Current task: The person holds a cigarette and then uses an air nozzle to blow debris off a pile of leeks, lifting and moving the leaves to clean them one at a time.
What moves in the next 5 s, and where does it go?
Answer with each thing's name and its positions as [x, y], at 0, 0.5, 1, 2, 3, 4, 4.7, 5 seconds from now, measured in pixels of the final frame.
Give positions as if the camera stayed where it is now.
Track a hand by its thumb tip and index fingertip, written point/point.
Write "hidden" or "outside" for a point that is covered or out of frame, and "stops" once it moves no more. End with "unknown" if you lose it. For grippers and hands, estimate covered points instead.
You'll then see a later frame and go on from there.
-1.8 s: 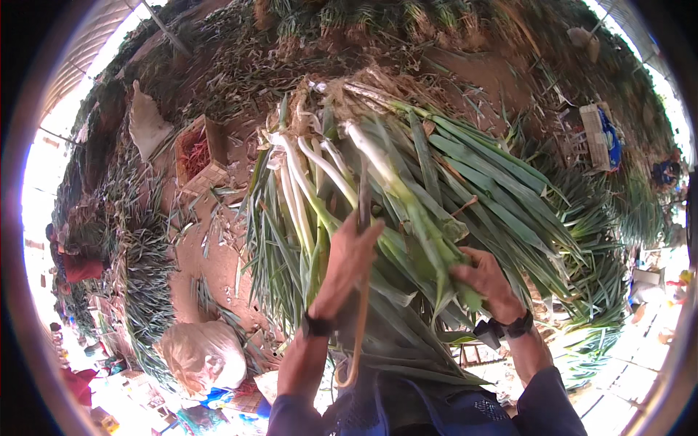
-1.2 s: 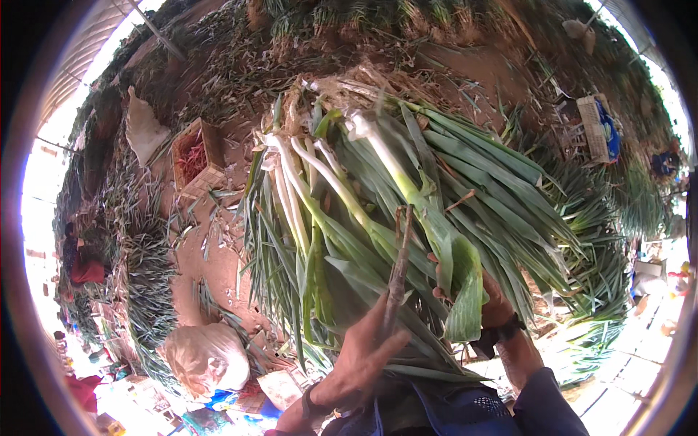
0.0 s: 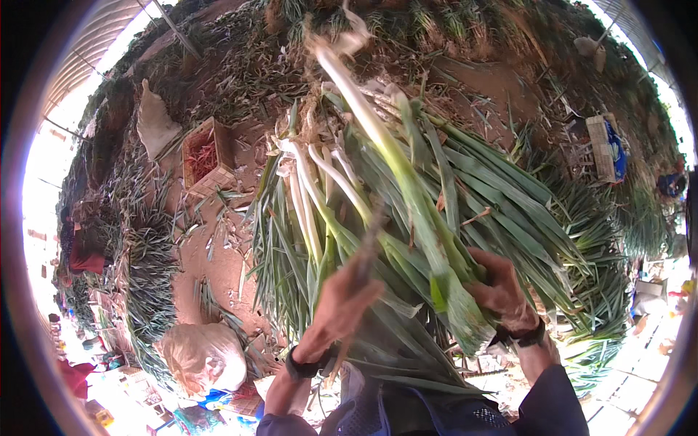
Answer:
air nozzle with hose: [369, 249] [324, 223] [387, 220] [372, 262] [369, 193] [367, 199] [391, 201] [391, 203]
thick leek: [420, 207] [368, 261] [352, 227] [352, 227] hidden hidden hidden hidden
leek with bent leaf: hidden hidden hidden [410, 234] [413, 231] [368, 229] hidden hidden
leek: hidden hidden hidden hidden hidden hidden [438, 122] [456, 127]
left hand: [381, 275]/[378, 261] [347, 258]/[332, 228] [398, 260]/[385, 232] [396, 312]/[371, 275] [382, 200]/[378, 207] [387, 226]/[378, 212] [407, 229]/[390, 208] [407, 233]/[391, 211]
right hand: [456, 285]/[448, 252] [394, 323]/[405, 293] [480, 137]/[486, 129] [451, 288]/[436, 273] [452, 281]/[440, 265] [445, 133]/[447, 139] [444, 115]/[441, 114] [462, 122]/[460, 120]

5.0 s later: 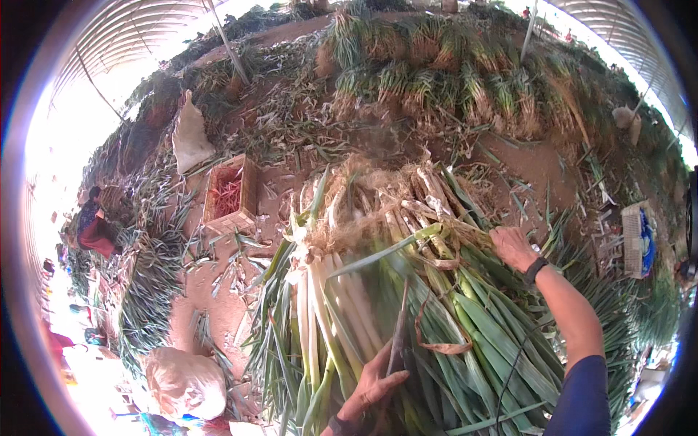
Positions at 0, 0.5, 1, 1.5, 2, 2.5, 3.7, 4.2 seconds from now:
air nozzle with hose: [400, 332] [397, 343] [363, 423] outside [388, 377] outside [369, 430] [326, 401]
leek: [491, 242] [489, 332] [445, 380] [439, 381] [433, 386] [437, 401] [413, 397] [352, 392]
left hand: [408, 372]/[399, 337] [403, 379]/[388, 341] outside/[358, 421] outside [403, 387]/[397, 379] outside outside/[358, 433] outside/[323, 400]
right hand: [499, 238]/[497, 235] [491, 340]/[492, 340] [450, 403]/[440, 388] [470, 374]/[434, 380] [446, 416]/[428, 390] [444, 415]/[443, 405] [408, 429]/[428, 368] [385, 387]/[386, 362]

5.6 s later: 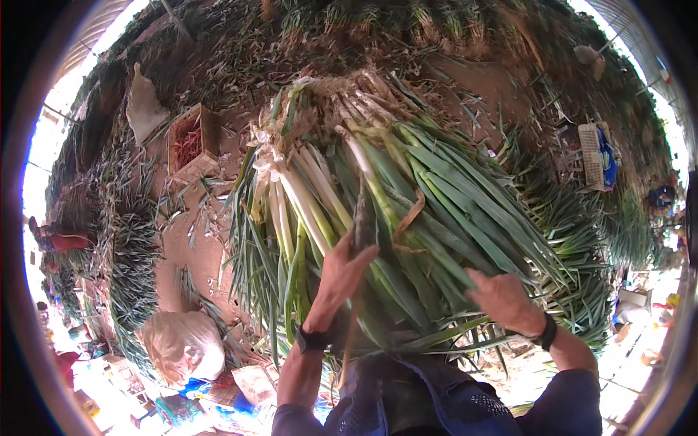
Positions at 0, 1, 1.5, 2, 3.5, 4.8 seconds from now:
air nozzle with hose: [362, 218] [355, 192] [358, 253] [356, 266] [349, 241] [380, 215]
leek: [401, 227] [399, 209] [388, 198] [396, 203] hidden hidden
thick leek: hidden hidden hidden hidden [397, 157] [427, 229]
left hand: [375, 247]/[362, 226] [369, 201]/[360, 194] [373, 288]/[357, 260] [369, 306]/[356, 274] [366, 289]/[344, 248] [393, 246]/[380, 232]
right hand: [471, 292]/[472, 268] [493, 283]/[493, 255] [390, 223]/[387, 194] [408, 233]/[399, 175] [383, 160]/[381, 126] [434, 258]/[425, 237]

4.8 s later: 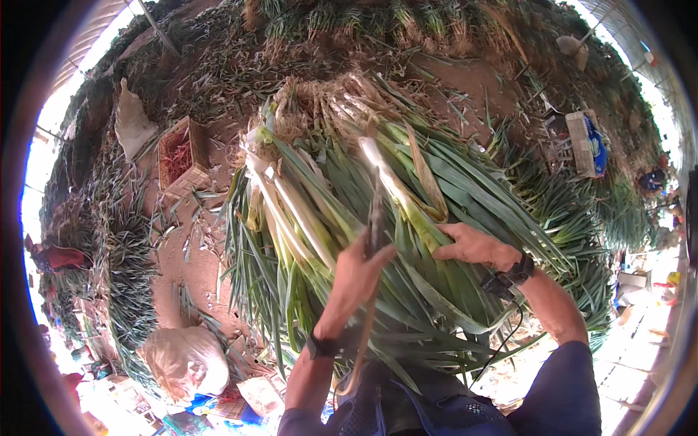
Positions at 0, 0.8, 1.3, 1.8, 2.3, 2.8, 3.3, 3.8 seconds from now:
air nozzle with hose: [376, 216] [368, 210] [329, 268] [312, 247] [375, 242] [393, 232] [405, 240] [400, 221]
thick leek: [423, 227] [429, 218] [376, 162] [341, 239] stops
leek: hidden hidden hidden [398, 164] [408, 185] [417, 212] [422, 210] [438, 220]
left hand: [391, 246]/[377, 233] [382, 242]/[366, 220] [352, 317]/[317, 270] [336, 290]/[308, 255] [392, 287]/[369, 253] [411, 258]/[397, 248] [425, 270]/[406, 250] [419, 249]/[401, 239]
right hand: [433, 255]/[423, 235] [436, 253]/[430, 222] [379, 194]/[380, 169] [404, 192]/[403, 178] [431, 219]/[417, 166] [438, 261]/[427, 204] [445, 254]/[430, 199] [469, 273]/[454, 214]

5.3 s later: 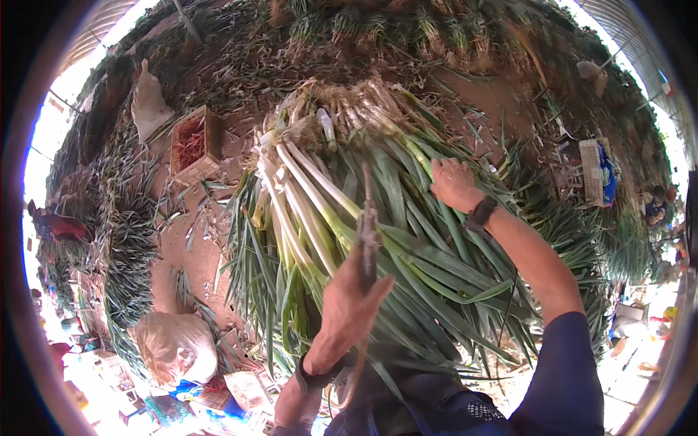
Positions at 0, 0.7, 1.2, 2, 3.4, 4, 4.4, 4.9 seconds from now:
air nozzle with hose: [369, 231] [419, 248] [425, 250] [418, 238] [373, 232] [287, 244] [360, 237] [405, 260]
leek: [434, 174] [436, 209] [434, 210] [448, 235] [462, 277] [344, 274] [342, 232] [342, 232]
left hand: [391, 273]/[362, 238] [436, 283]/[414, 255] [443, 277]/[424, 259] [439, 263]/[422, 248] [390, 253]/[371, 248] [315, 274]/[286, 239] [381, 285]/[355, 247] [421, 305]/[399, 267]
right hand: [431, 185]/[429, 159] [445, 238]/[438, 197] [447, 242]/[440, 199] [456, 258]/[449, 215] [479, 305]/[462, 268] [360, 290]/[355, 248] [441, 179]/[440, 163] [440, 217]/[439, 185]

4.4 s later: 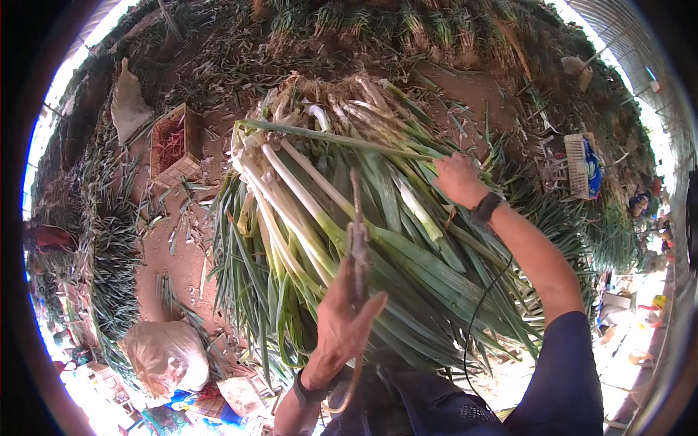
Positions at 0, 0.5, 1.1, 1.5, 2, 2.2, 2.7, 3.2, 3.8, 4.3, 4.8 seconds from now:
air nozzle with hose: [359, 242] [406, 264] [424, 271] [435, 288] [401, 214] [403, 203] [365, 254] [361, 258] [395, 252] [444, 262] [438, 246]
leek: hidden [439, 199] [444, 237] [458, 245] [469, 275] [472, 265] [443, 256] [345, 235] stops
thin leek: hidden hidden hidden hidden hidden hidden hidden [404, 257] [412, 229] stops
leek: hidden hidden hidden hidden hidden hidden hidden hidden [442, 181] [454, 219] [460, 223]
left hand: [385, 293]/[354, 253] [425, 310]/[399, 271] [444, 305]/[419, 277] [453, 325]/[426, 293] [420, 227]/[402, 232] [416, 215]/[407, 222] [391, 289]/[372, 266] [387, 301]/[353, 269] [421, 289]/[386, 258] [463, 298]/[442, 268] [458, 268]/[441, 257]
right hand: [436, 177]/[434, 161] [436, 216]/[434, 183] [450, 266]/[454, 210] [461, 264]/[466, 210] [475, 295]/[469, 248] [485, 290]/[476, 242] [477, 289]/[455, 233] [436, 292]/[414, 263] [448, 189]/[444, 160] [467, 240]/[464, 207] [478, 254]/[474, 220]

